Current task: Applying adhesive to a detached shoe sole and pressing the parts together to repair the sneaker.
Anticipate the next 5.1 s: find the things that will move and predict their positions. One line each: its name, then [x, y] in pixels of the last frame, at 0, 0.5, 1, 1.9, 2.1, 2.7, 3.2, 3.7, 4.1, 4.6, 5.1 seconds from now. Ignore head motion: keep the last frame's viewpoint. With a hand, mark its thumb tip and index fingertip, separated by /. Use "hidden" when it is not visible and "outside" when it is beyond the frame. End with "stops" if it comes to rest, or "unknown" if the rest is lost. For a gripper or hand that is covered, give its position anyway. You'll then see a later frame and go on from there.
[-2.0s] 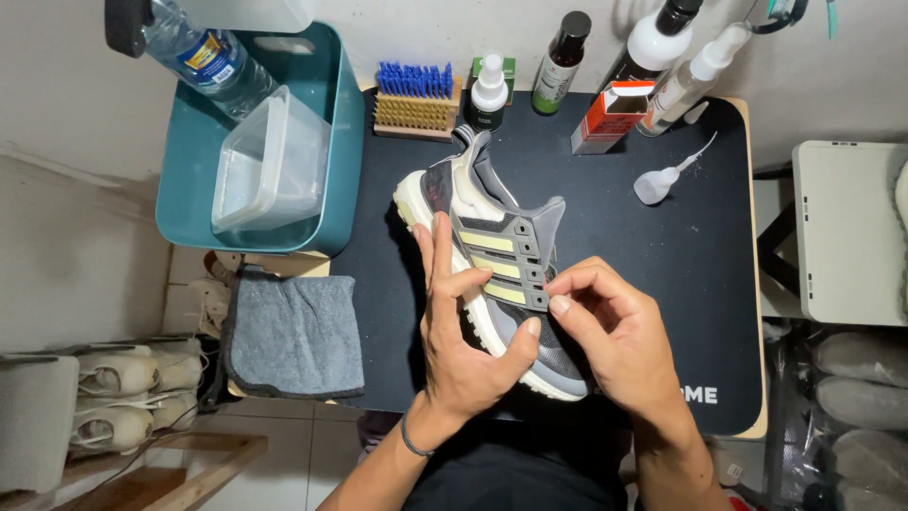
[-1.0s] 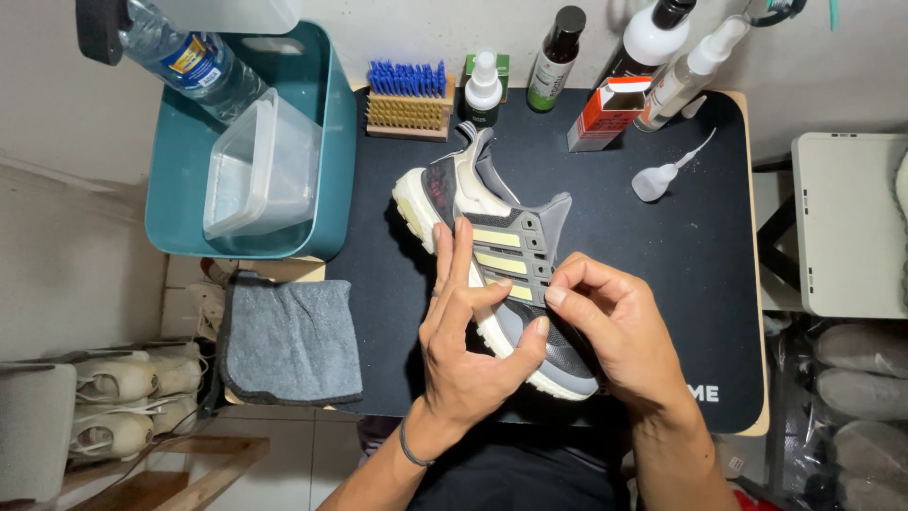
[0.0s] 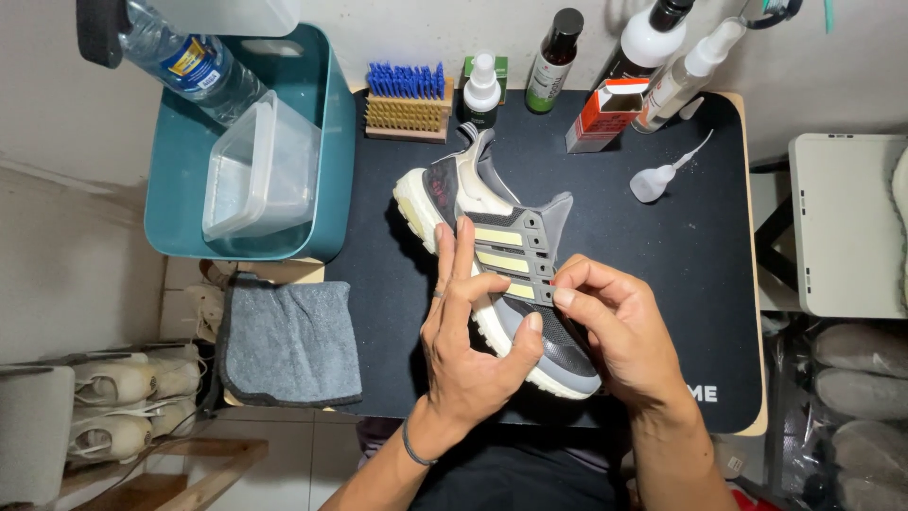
gray sneaker with pale yellow stripes: [502, 261] [502, 261] [503, 261] [495, 270] [492, 270] [473, 269] [481, 272] [491, 275] [480, 281] [480, 276] [472, 273]
small white glue bottle with long nozzle: [651, 183] [651, 183] [651, 183] [651, 183] [651, 183] [651, 183] [651, 183] [653, 187] [645, 244] [646, 298] [669, 280]
left hand: [532, 315]/[506, 289] [530, 317]/[507, 291] [533, 317]/[508, 290] [515, 332]/[469, 287] [524, 348]/[467, 290] [454, 337]/[441, 285] [470, 337]/[451, 285] [486, 340]/[461, 289] [480, 346]/[454, 290] [477, 341]/[448, 289] [466, 331]/[441, 286]
right hand: [557, 290]/[560, 311] [560, 292]/[565, 309] [560, 292]/[562, 307] [560, 305]/[554, 328] [545, 312]/[541, 335] [492, 326]/[488, 329] [553, 302]/[549, 311] [634, 206]/[667, 178] [620, 254]/[637, 239] [633, 316]/[645, 287] [672, 291]/[660, 267]

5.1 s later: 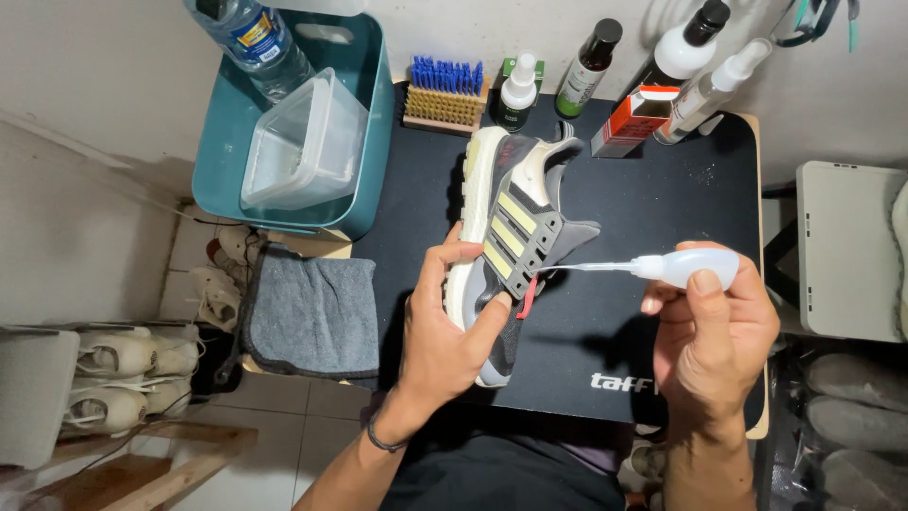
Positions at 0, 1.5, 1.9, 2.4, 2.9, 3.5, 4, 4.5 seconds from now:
small white glue bottle with long nozzle: [692, 267] [691, 260] [681, 255] stops
left hand: [500, 300]/[479, 257] [519, 302]/[491, 259] [513, 300]/[488, 257] stops
right hand: [698, 273]/[685, 254] [694, 258]/[684, 249] [683, 253]/[676, 244] [674, 252]/[675, 245] stops

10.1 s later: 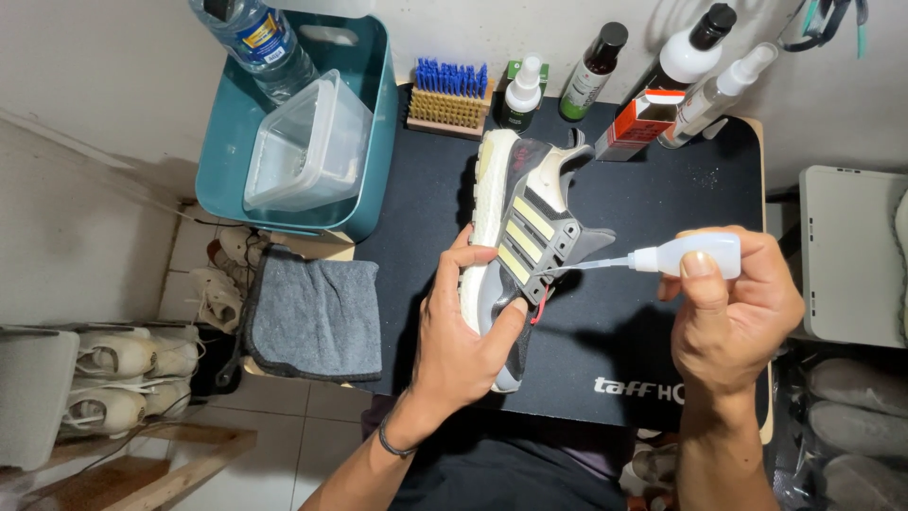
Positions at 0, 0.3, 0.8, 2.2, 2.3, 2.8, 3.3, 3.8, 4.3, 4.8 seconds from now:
gray sneaker with pale yellow stripes: [526, 247] [526, 248] [522, 248] [546, 229] [543, 230] [551, 214] [547, 217] [547, 220] [565, 217] [553, 219]
small white glue bottle with long nozzle: [694, 255] [696, 254] [688, 255] [670, 178] stops
left hand: [517, 306]/[492, 259] [518, 306]/[490, 260] [514, 303]/[489, 258] [542, 288]/[512, 246] [539, 289]/[509, 247] [545, 276]/[516, 226] [552, 272]/[517, 221] [557, 274]/[518, 222] [581, 274]/[541, 221] [568, 271]/[529, 222]
right hand: [693, 251]/[694, 251] [694, 252]/[695, 246] [697, 257]/[673, 254] [656, 190]/[688, 169] [663, 195]/[704, 176] [622, 240]/[635, 218] [562, 271]/[589, 207] [578, 271]/[591, 209] [605, 249]/[591, 207] [605, 254]/[590, 227]

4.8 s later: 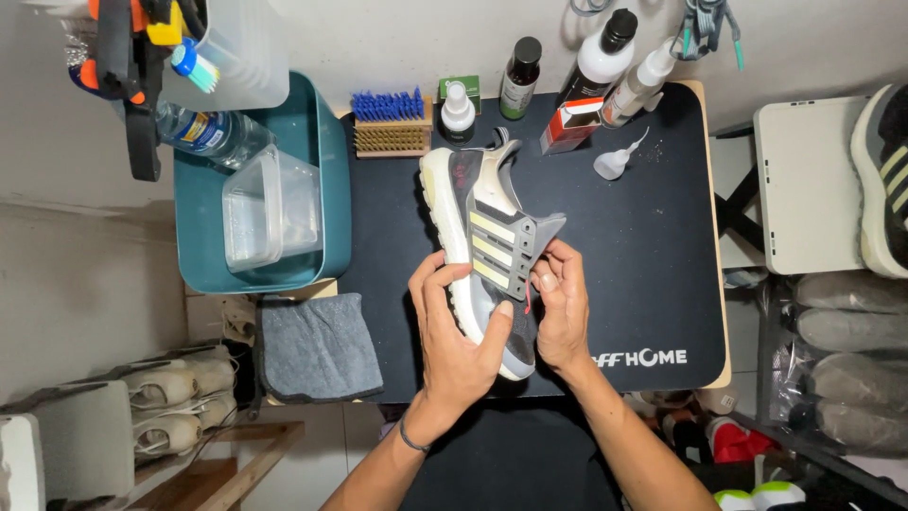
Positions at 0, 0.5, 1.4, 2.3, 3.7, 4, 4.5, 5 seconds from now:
gray sneaker with pale yellow stripes: [494, 253] [498, 264] [502, 264] [506, 266] [513, 267] stops
left hand: [507, 307]/[469, 268] [496, 319]/[466, 279] [498, 314]/[472, 278] [499, 318]/[487, 290] [507, 322]/[478, 280] [509, 321]/[485, 284] [511, 323]/[491, 291] [510, 322]/[490, 290]
right hand: [544, 275]/[535, 241] [531, 294]/[545, 258] [524, 303]/[527, 294] [523, 300]/[523, 317] [537, 302]/[533, 318] stops

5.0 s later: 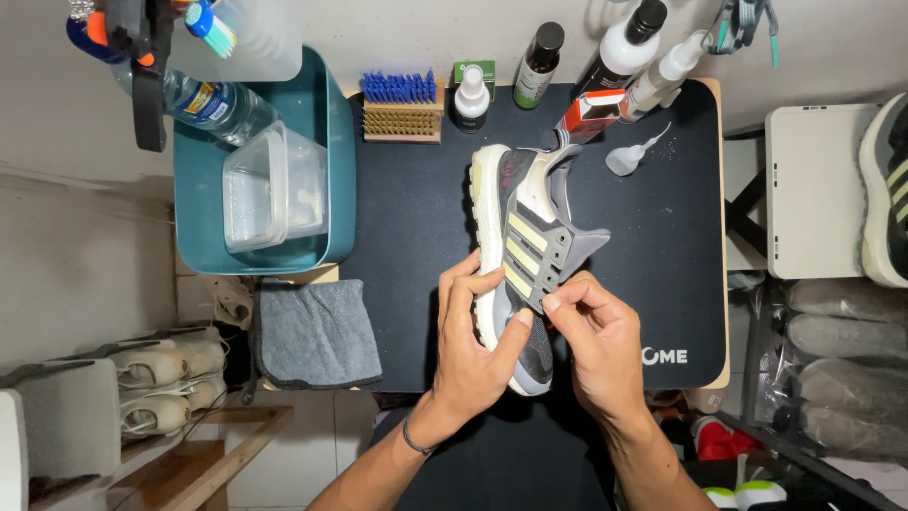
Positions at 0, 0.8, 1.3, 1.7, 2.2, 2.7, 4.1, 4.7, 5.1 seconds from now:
gray sneaker with pale yellow stripes: [528, 261] [522, 258] [524, 259] [523, 259] [524, 259] [522, 258] [548, 284] [543, 283] [538, 281]
left hand: [523, 315]/[503, 281] [516, 311]/[496, 278] [519, 314]/[499, 283] [518, 313]/[501, 283] [518, 314]/[502, 282] [514, 313]/[495, 282] [496, 309]/[504, 278] [490, 289]/[509, 272] [482, 291]/[504, 278]
right hand: [549, 298]/[550, 317] [546, 299]/[545, 313] [544, 299]/[543, 313] [543, 299]/[542, 313] [542, 298]/[541, 315] [543, 296]/[542, 315] [518, 305]/[618, 254] [515, 322]/[626, 265] [560, 317]/[660, 270]

